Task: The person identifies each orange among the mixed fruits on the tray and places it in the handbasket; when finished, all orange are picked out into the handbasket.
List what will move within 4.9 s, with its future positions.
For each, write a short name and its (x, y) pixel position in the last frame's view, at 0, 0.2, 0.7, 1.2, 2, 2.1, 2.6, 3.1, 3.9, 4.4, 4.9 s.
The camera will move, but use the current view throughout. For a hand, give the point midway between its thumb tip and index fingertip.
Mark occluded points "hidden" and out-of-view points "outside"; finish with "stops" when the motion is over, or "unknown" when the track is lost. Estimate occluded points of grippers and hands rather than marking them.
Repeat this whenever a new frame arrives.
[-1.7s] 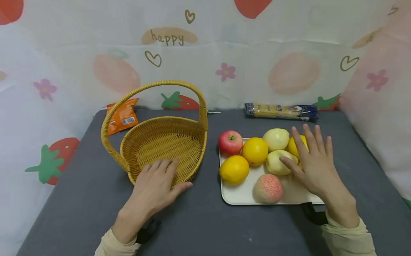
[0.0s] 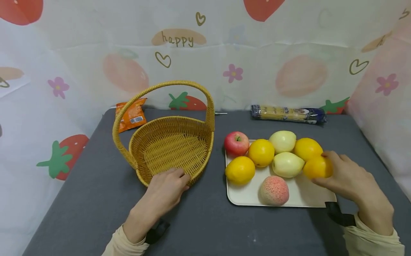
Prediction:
orange: (318, 169) (318, 164) (312, 156) (288, 143) (232, 138) (226, 139) (199, 140) (184, 144) (190, 148) stops
right hand: (305, 164) (304, 159) (298, 152) (277, 142) (226, 137) (220, 138) (196, 139) (182, 142) (185, 145) (187, 143) (189, 143)

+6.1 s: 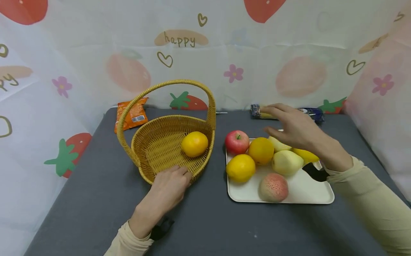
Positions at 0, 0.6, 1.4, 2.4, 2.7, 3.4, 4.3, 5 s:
orange: (306, 155) (306, 155) (306, 149) (310, 143) (308, 136) (281, 125) (251, 126) (238, 128)
right hand: (256, 122) (293, 134) (291, 141) (296, 136) (293, 130) (270, 122) (242, 124) (229, 127)

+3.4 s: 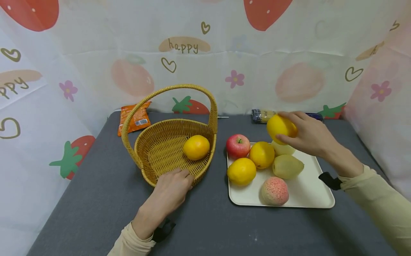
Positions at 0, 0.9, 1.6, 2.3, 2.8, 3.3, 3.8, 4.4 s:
orange: (281, 129) (253, 130) (240, 131) (229, 133) (223, 134) (214, 134) (205, 131) (191, 128)
right hand: (270, 126) (243, 128) (231, 131) (220, 131) (214, 133) (207, 133) (199, 131) (187, 129)

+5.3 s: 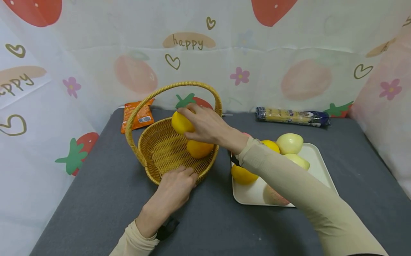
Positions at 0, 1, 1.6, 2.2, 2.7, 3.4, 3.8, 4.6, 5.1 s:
orange: (183, 122) (176, 123) (177, 124) (179, 129) (180, 134) (180, 135) (184, 133) stops
right hand: (181, 122) (174, 123) (176, 125) (177, 128) (180, 130) (179, 131) (182, 131) (226, 129) (247, 132)

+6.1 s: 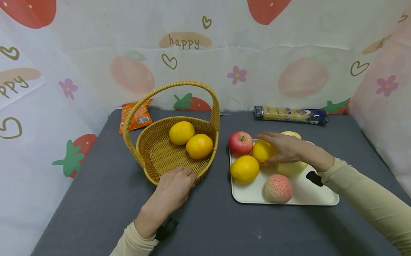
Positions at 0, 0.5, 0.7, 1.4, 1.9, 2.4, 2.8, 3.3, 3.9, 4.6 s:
orange: (264, 152) (264, 153) (264, 153) (265, 148) (266, 142) (264, 136) (255, 132) (239, 134) (221, 133) (199, 133)
right hand: (254, 148) (256, 152) (256, 152) (257, 146) (258, 142) (255, 136) (246, 133) (231, 133) (213, 133) (193, 134)

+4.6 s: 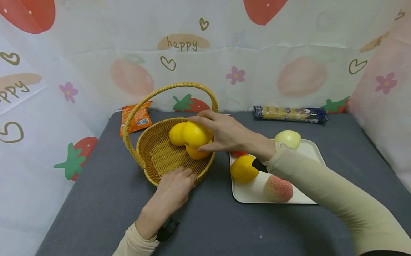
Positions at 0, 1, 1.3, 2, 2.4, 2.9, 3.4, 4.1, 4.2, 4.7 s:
orange: (196, 134) (169, 142) (166, 144) (163, 151) (162, 155) stops
right hand: (193, 135) (168, 142) (166, 144) (162, 149) (163, 149) (167, 160) (167, 160) (169, 156) (171, 154) (202, 146)

